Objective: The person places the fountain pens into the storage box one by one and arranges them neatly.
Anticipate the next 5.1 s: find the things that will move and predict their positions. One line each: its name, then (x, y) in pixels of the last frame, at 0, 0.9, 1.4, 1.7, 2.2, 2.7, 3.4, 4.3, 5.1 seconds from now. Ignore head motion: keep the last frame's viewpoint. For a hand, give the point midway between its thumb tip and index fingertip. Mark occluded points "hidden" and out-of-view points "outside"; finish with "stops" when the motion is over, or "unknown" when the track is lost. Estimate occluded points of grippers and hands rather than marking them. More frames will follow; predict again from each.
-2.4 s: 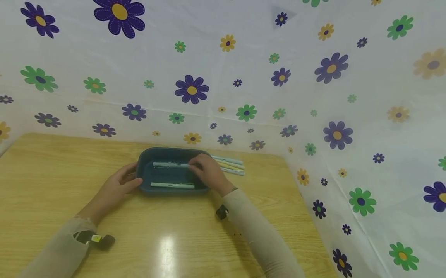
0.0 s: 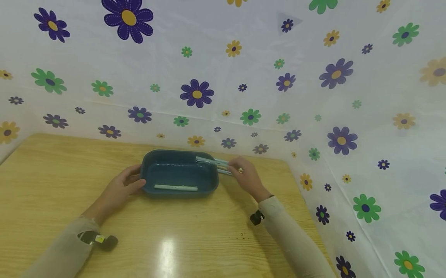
light blue fountain pen: (214, 161) (234, 173) (234, 177) (232, 177) (231, 177) (232, 177) (233, 179) stops
right hand: (229, 165) (247, 173) (244, 178) (243, 179) (241, 182) (241, 181) (249, 179) (246, 172) (239, 174)

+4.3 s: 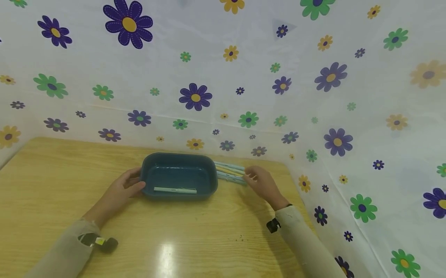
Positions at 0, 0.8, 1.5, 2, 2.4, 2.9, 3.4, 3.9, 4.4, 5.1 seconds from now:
pale green fountain pen: (175, 190) (175, 190) (175, 190) (175, 190) (175, 190) (175, 190) (173, 190) (171, 186) (171, 181) (171, 179)
right hand: (244, 174) (237, 176) (227, 179) (210, 178) (200, 179) (194, 188) (193, 186) (192, 182) (191, 179) (191, 178)

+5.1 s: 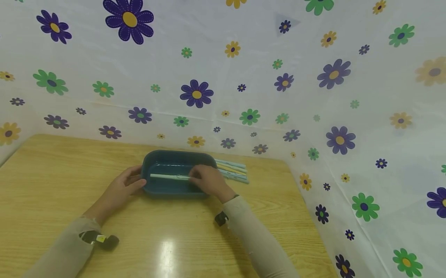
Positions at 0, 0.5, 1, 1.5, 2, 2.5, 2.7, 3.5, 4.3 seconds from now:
pale green fountain pen: (172, 177) (172, 176) (172, 173) (173, 170) (174, 167) (175, 166) (176, 166) (204, 161) (224, 157)
right hand: (192, 176) (192, 175) (193, 174) (193, 172) (194, 171) (196, 169) (197, 169) (222, 164) (239, 160)

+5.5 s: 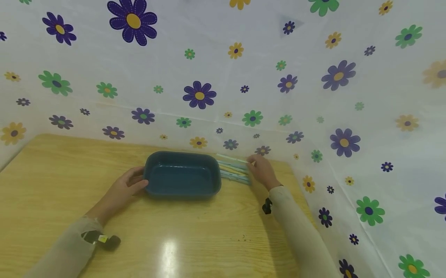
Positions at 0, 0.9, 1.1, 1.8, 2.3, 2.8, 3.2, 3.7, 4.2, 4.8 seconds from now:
right hand: (248, 162) (248, 163) (248, 164) (222, 163) (195, 190) (187, 197) (185, 195) (194, 189) stops

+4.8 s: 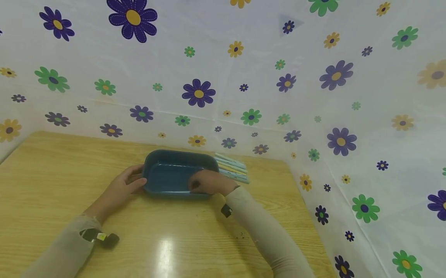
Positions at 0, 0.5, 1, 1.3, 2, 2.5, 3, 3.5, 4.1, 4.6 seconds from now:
light blue fountain pen: (173, 192) (173, 190) (170, 187) (171, 184) (174, 176) (192, 167) (218, 155) (232, 154) stops
right hand: (193, 189) (192, 187) (192, 184) (192, 182) (196, 175) (213, 167) (234, 160) (244, 159) stops

